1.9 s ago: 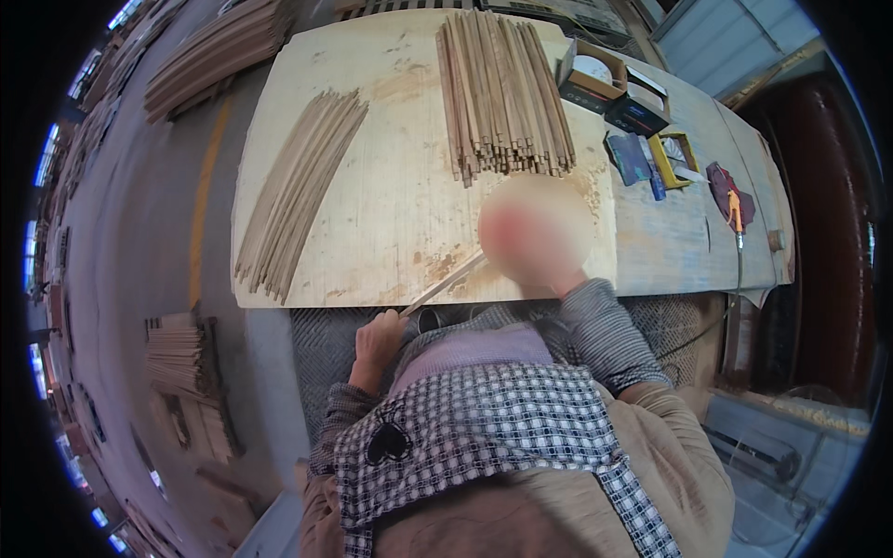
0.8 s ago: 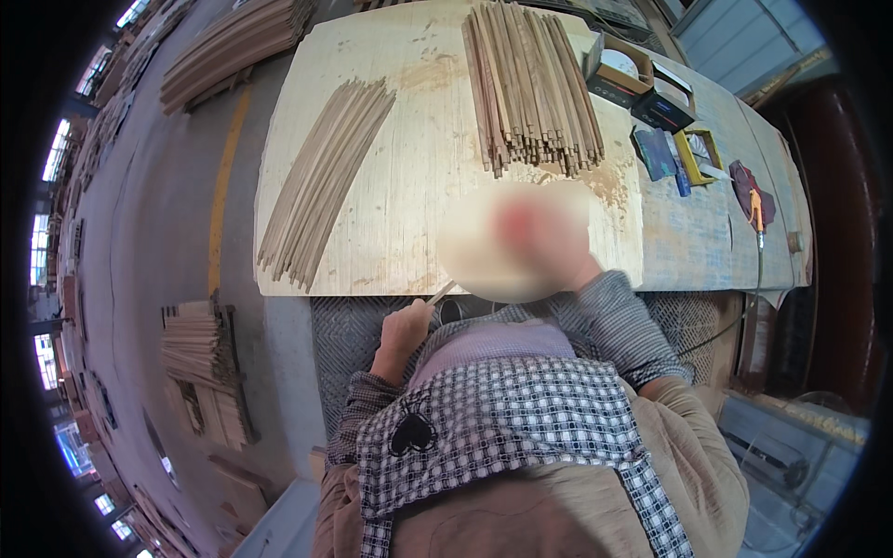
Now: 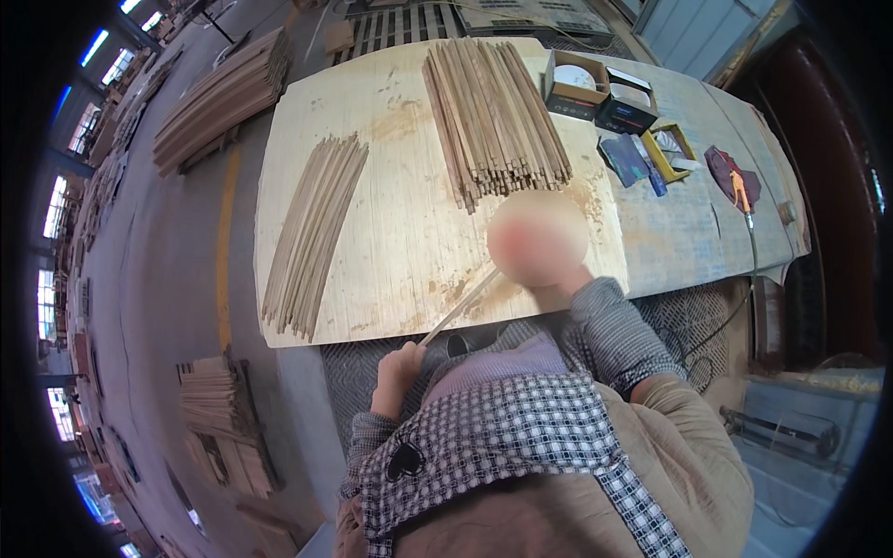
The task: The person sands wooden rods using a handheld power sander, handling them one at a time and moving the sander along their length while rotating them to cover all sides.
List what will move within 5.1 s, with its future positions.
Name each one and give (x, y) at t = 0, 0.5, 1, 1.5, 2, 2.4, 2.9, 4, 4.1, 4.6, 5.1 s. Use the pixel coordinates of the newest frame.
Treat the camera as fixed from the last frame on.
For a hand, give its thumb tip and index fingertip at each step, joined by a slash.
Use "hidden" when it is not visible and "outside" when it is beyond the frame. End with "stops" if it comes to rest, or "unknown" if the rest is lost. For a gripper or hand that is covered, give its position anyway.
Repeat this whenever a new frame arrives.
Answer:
thin wooden rod: (479, 287) (478, 290) (471, 303) (467, 323) (467, 323) (464, 322) (467, 308) (471, 301) (468, 304) (474, 298) (474, 297)
red handheld power sander: (518, 240) (514, 255) (517, 254) (509, 260) (509, 260) (506, 261) (498, 275) (491, 269) (484, 271) (467, 282) (469, 288)
left hand: (422, 349)/(411, 357) (423, 352)/(411, 359) (414, 363)/(403, 371) (405, 376)/(394, 382) (402, 374)/(393, 380) (404, 376)/(394, 381) (411, 367)/(401, 374) (414, 358)/(403, 367) stops
right hand: (526, 256)/(519, 222) (515, 265)/(506, 237) (526, 261)/(522, 227) (509, 276)/(507, 243) (507, 279)/(502, 249) (507, 283)/(500, 252) (500, 291)/(487, 267) (500, 288)/(492, 249) (495, 287)/(488, 249) (478, 293)/(471, 258) (476, 303)/(469, 267)

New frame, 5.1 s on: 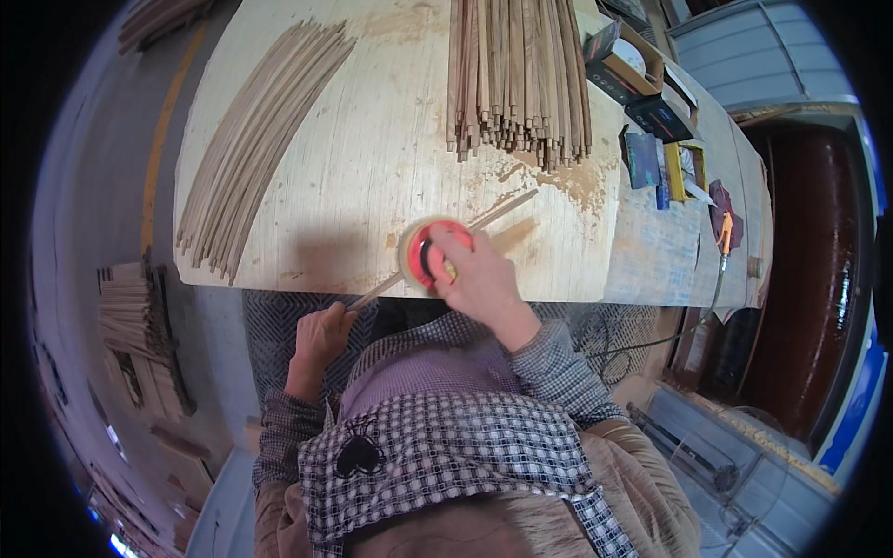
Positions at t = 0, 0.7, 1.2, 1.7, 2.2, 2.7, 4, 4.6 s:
thin wooden rod: (434, 255) (432, 255) (433, 255) (420, 253) (412, 254) (380, 256) (477, 55) (428, 257)
red handheld power sander: (438, 254) (443, 252) (395, 285) (489, 216) (426, 261) (506, 239) (668, 289) (649, 231)
left hand: (352, 314)/(335, 322) (352, 314)/(339, 319) (352, 320)/(339, 324) (338, 317)/(328, 325) (334, 317)/(325, 325) (271, 334)/(269, 327) (479, 183)/(468, 179) (399, 349)/(387, 337)
right hand: (442, 274)/(444, 228) (447, 263)/(446, 225) (407, 306)/(383, 270) (492, 235)/(490, 194) (422, 282)/(409, 247) (512, 264)/(552, 204) (681, 298)/(675, 293) (663, 238)/(668, 240)

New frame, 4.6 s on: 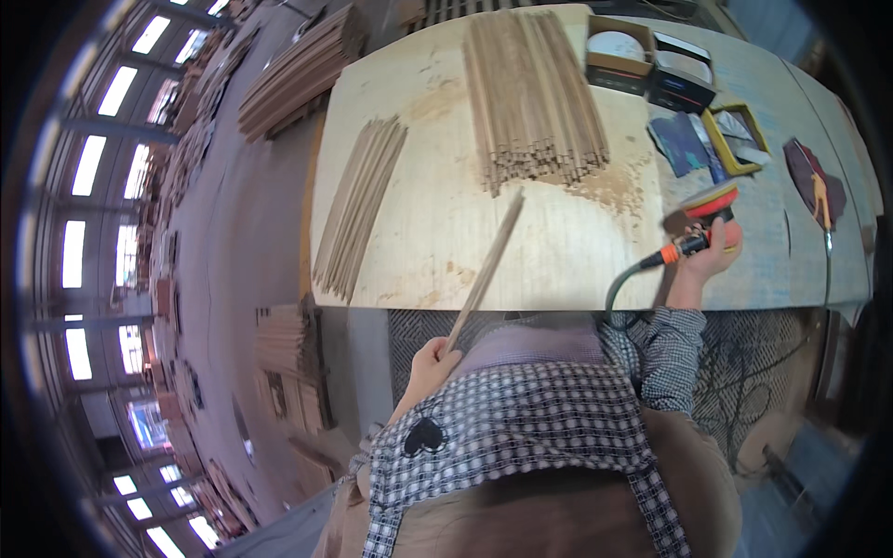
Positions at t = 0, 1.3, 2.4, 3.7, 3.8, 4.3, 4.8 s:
thin wooden rod: (483, 279) (495, 273) (498, 275) (503, 276) stops
red handheld power sander: (702, 216) (488, 278) (457, 299) (503, 267) (482, 284) (532, 240) (533, 246)
left hand: (456, 352)/(452, 344) (457, 313)/(449, 316) (450, 319)/(445, 320) (449, 322)/(439, 328) (449, 323)/(438, 328) (444, 325)/(434, 333) (442, 324)/(432, 330)
right hand: (716, 219)/(730, 221) (503, 288)/(481, 248) (458, 303)/(442, 279) (497, 280)/(487, 260) (485, 294)/(471, 274) (533, 258)/(528, 227) (523, 263)/(529, 233)

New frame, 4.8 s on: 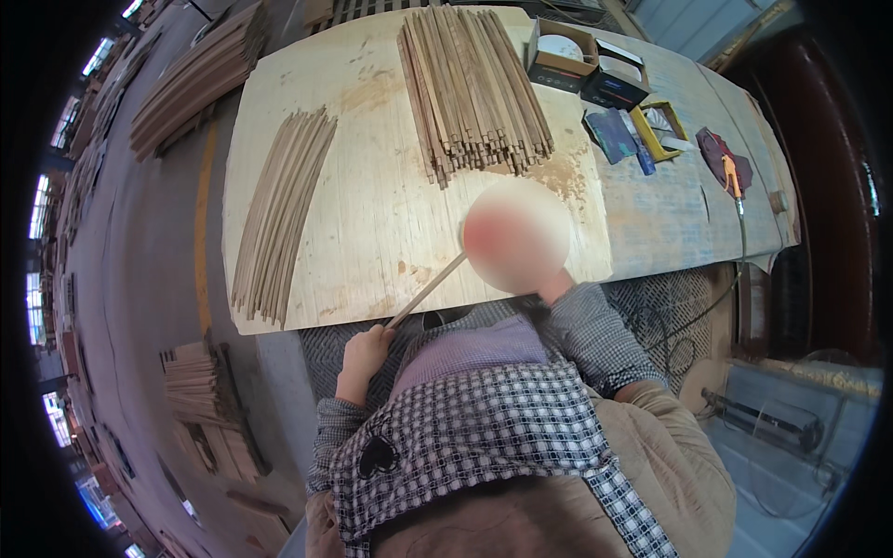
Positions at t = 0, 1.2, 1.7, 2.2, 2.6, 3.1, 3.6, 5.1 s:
red handheld power sander: (491, 234) (476, 241) (488, 240) (497, 232) (476, 249) (435, 281) (491, 229) (437, 289)
right hand: (482, 252)/(485, 222) (477, 253)/(472, 237) (483, 252)/(474, 231) (507, 242)/(497, 210) (479, 255)/(471, 229) (435, 297)/(418, 272) (492, 232)/(494, 212) (441, 300)/(428, 275)

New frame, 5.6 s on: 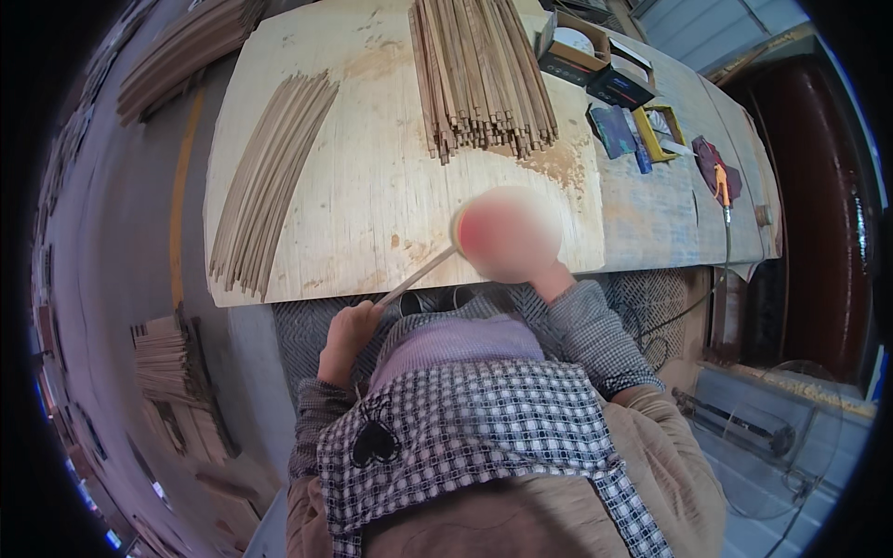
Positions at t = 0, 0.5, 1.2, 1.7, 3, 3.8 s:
red handheld power sander: (483, 230) (467, 236) (485, 222) (477, 224) (510, 209) (509, 210)
right hand: (492, 234)/(491, 203) (474, 244)/(463, 224) (489, 244)/(482, 208) (473, 242)/(464, 216) (502, 220)/(502, 190) (493, 232)/(491, 200)

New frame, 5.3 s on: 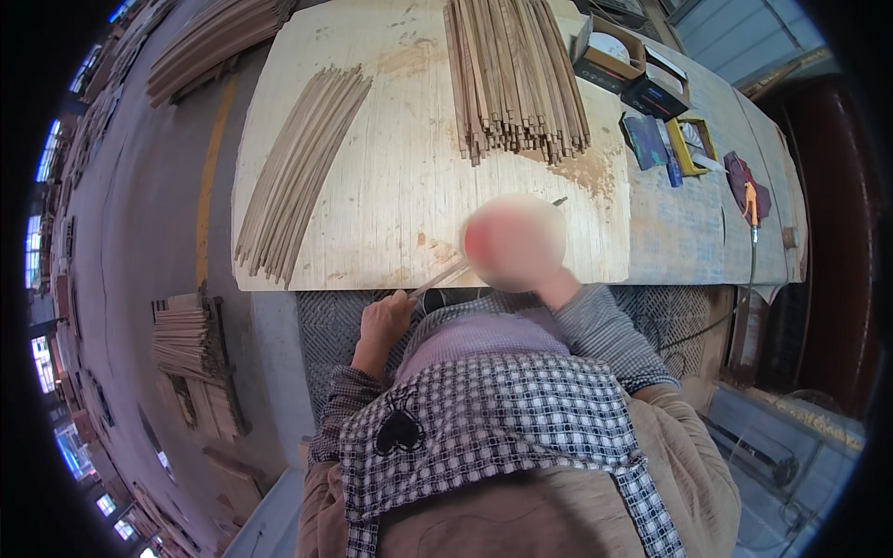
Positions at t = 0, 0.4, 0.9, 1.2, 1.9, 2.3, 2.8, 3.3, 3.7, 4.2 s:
red handheld power sander: (494, 240) (488, 248) (490, 241) (533, 214) (532, 212) (472, 248) (456, 261) (481, 237) (522, 207) (458, 256)
right hand: (490, 259)/(478, 229) (492, 262)/(480, 234) (495, 247)/(494, 217) (530, 226)/(527, 202) (538, 220)/(542, 183) (486, 258)/(474, 222) (470, 269)/(456, 238) (477, 251)/(466, 226) (518, 234)/(517, 205) (460, 271)/(445, 245)

